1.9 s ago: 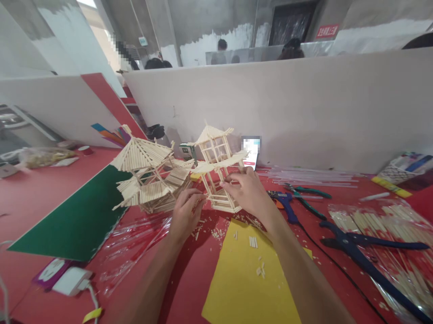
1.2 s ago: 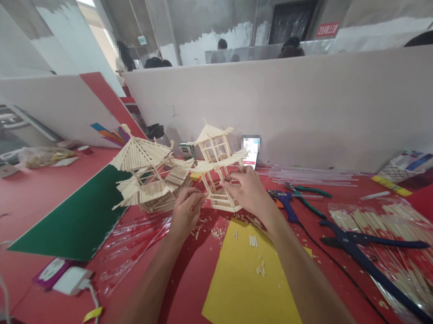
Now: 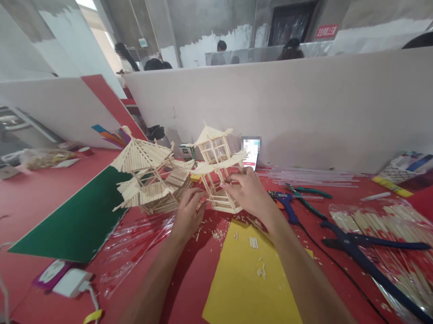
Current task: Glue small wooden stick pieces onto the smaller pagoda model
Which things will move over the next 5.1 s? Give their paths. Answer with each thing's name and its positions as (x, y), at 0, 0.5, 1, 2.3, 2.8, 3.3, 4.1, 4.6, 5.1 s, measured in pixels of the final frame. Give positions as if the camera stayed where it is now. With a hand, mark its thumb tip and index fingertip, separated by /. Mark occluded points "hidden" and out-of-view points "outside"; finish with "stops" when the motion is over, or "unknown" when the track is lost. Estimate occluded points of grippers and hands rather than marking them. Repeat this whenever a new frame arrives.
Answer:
left hand: (206, 203)/(209, 198) (207, 203)/(209, 198) (201, 208)/(205, 205) (196, 200)/(198, 185) (194, 206)/(197, 186) (195, 206)/(199, 184) (187, 203)/(190, 188) (213, 228)/(225, 227) (222, 225)/(226, 209)
right hand: (222, 184)/(224, 184) (224, 184)/(225, 184) (235, 187)/(235, 184) (238, 193)/(232, 186) (238, 195)/(238, 182) (238, 192)/(234, 190) (260, 229)/(255, 227) (259, 256)/(261, 254) (261, 252)/(262, 246)

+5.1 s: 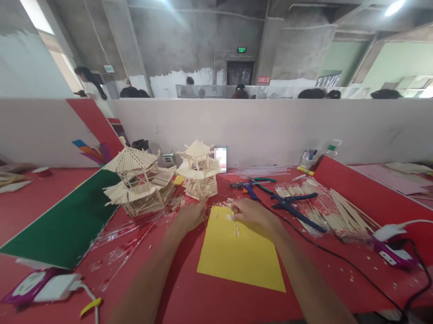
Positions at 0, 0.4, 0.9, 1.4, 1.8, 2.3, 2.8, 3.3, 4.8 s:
small wooden stick piece: hidden hidden (235, 233) (226, 219) (218, 208) (219, 204) stops
left hand: (205, 209)/(207, 198) (203, 207)/(206, 198) (201, 209)/(200, 199) (203, 210)/(203, 203) (218, 213)/(218, 212) (221, 205)/(221, 209) (218, 204)/(219, 205) (215, 205)/(216, 207) (213, 210)/(215, 210)
right hand: (234, 218)/(235, 214) (237, 221)/(237, 222) (238, 230)/(239, 229) unknown

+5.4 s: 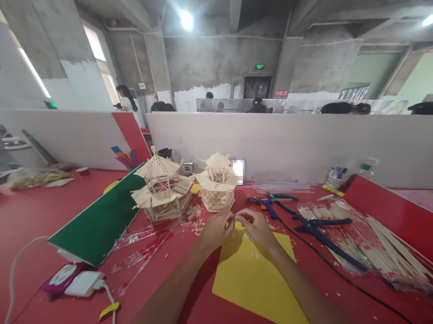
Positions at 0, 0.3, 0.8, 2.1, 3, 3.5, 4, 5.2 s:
small wooden stick piece: (235, 216) (235, 217) (234, 217) (237, 215) (238, 214) (235, 216) (237, 218) (226, 207)
left hand: (235, 220)/(234, 223) (233, 222)/(233, 226) (234, 219)/(234, 224) (240, 218)/(238, 220) (238, 215)/(238, 218) (235, 215)/(235, 219) (237, 219)/(237, 221) (230, 208)/(228, 209)
right hand: (238, 217)/(235, 218) (238, 217)/(237, 220) (237, 217)/(236, 218) (240, 213)/(239, 218) (240, 215)/(239, 220) (242, 216)/(241, 219) (267, 206)/(273, 208) (261, 208)/(264, 213)

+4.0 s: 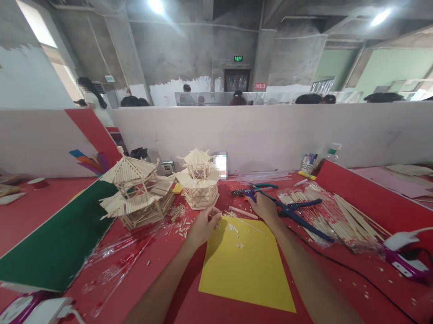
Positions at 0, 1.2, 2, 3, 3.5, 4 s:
blue hot glue gun: (248, 193) (247, 193) (235, 202) (225, 209) stops
small wooden stick piece: (221, 213) (209, 204) (209, 205) hidden hidden hidden
left hand: (221, 215)/(220, 217) (212, 205)/(211, 206) (208, 208)/(210, 208) (209, 222)/(209, 222) (206, 224)/(206, 225) (207, 222)/(204, 222)
right hand: (250, 197)/(255, 198) (242, 200)/(246, 205) (231, 206)/(232, 210) (223, 212)/(228, 214) stops

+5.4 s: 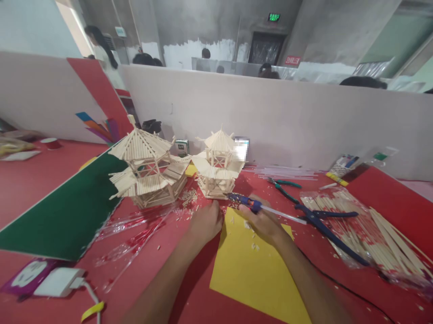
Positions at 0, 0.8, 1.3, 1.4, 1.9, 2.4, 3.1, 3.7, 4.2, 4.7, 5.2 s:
blue hot glue gun: (248, 203) (267, 191) (262, 192) (263, 191) (266, 192) stops
left hand: (220, 214)/(218, 213) (224, 207)/(225, 209) (229, 206)/(228, 211) (227, 203)/(225, 208) (226, 193)/(224, 203) (226, 191)/(223, 198) (229, 189)/(225, 200) (230, 189)/(224, 199) (230, 190)/(226, 197) (232, 191)/(230, 197) (221, 195)/(225, 194)
right hand: (244, 206)/(246, 211) (268, 200)/(268, 196) (267, 202)/(269, 199) (267, 202)/(268, 200) (243, 192)/(240, 189) (230, 186)/(227, 187) (231, 187)/(229, 190) (231, 187)/(228, 190) (231, 187)/(229, 190) (231, 188)/(227, 188) (233, 189)/(225, 185)

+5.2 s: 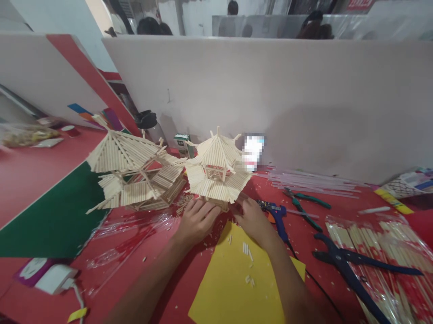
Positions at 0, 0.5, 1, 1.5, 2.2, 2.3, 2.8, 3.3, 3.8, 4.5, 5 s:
small wooden stick piece: hidden (250, 255) (250, 255) (250, 255) (250, 255) (250, 255) (250, 255) (251, 254) (253, 250) (253, 237) (250, 232)
right hand: (232, 206)/(223, 201) (232, 206)/(223, 199) (231, 206)/(223, 199) (231, 205)/(223, 199) (237, 207)/(232, 206) (242, 208)/(238, 207) (260, 242)/(254, 244) (255, 268)/(255, 258) (258, 257)/(255, 259) (259, 245)/(257, 247) (257, 240)/(255, 243)

